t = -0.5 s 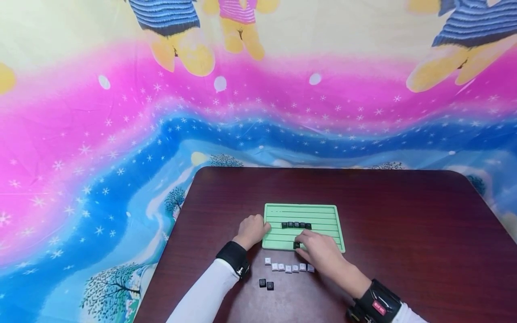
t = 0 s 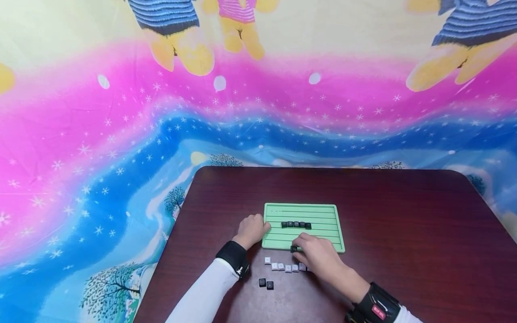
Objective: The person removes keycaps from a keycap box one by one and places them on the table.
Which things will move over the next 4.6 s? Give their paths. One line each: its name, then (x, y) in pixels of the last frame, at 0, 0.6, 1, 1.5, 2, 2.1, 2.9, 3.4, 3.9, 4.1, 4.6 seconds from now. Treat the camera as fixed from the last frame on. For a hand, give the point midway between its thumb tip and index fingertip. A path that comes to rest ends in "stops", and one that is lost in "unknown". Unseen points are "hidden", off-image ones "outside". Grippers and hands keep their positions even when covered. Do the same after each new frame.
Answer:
black keycap: (294, 249) (288, 260) (283, 269) (279, 279) (277, 284) stops
right hand: (296, 252) (290, 263) (284, 271) (282, 281) (280, 286) (281, 286) (281, 287) (280, 280) (284, 267) (286, 263) (292, 250)

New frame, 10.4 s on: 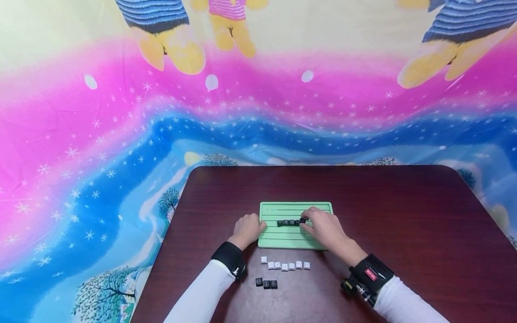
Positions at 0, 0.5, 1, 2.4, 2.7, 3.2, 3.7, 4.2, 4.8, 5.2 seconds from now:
black keycap: (303, 220) (302, 222) (298, 225) (292, 241) (289, 245) (287, 252) (286, 261) (285, 270) (283, 281) (282, 283)
right hand: (304, 224) (302, 225) (299, 228) (293, 244) (291, 247) (288, 256) (287, 264) (286, 275) (287, 284) (285, 287)

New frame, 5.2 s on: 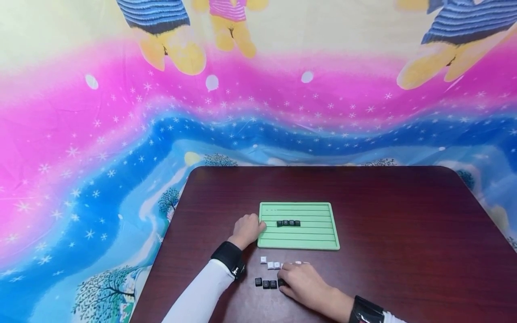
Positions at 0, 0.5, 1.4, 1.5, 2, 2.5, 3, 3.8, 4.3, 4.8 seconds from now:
right hand: (285, 287) (283, 287) (288, 255) (290, 251) (296, 239) (298, 232) (300, 227) stops

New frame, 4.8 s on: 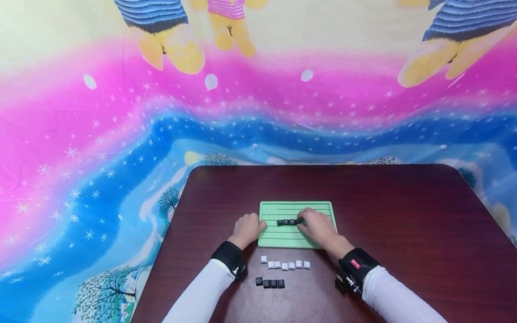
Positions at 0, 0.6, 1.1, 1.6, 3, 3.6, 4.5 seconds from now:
black keycap: (299, 221) (299, 221) (297, 220) (296, 223) (293, 239) (291, 241) (290, 248)
right hand: (300, 223) (300, 223) (300, 223) (298, 226) (295, 241) (293, 244) (292, 252)

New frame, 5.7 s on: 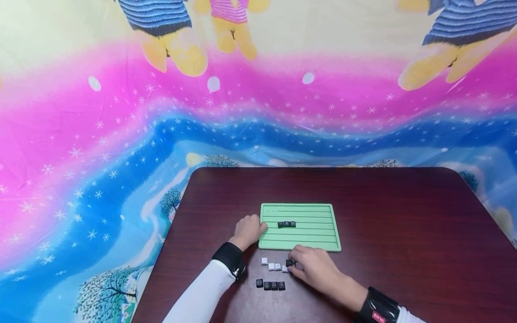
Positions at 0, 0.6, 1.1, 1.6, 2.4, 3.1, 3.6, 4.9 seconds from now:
black keycap: (289, 263) (289, 271) (289, 280) stops
right hand: (291, 265) (292, 275) (292, 284) (292, 286) (292, 288) (292, 286) (291, 276) (294, 256)

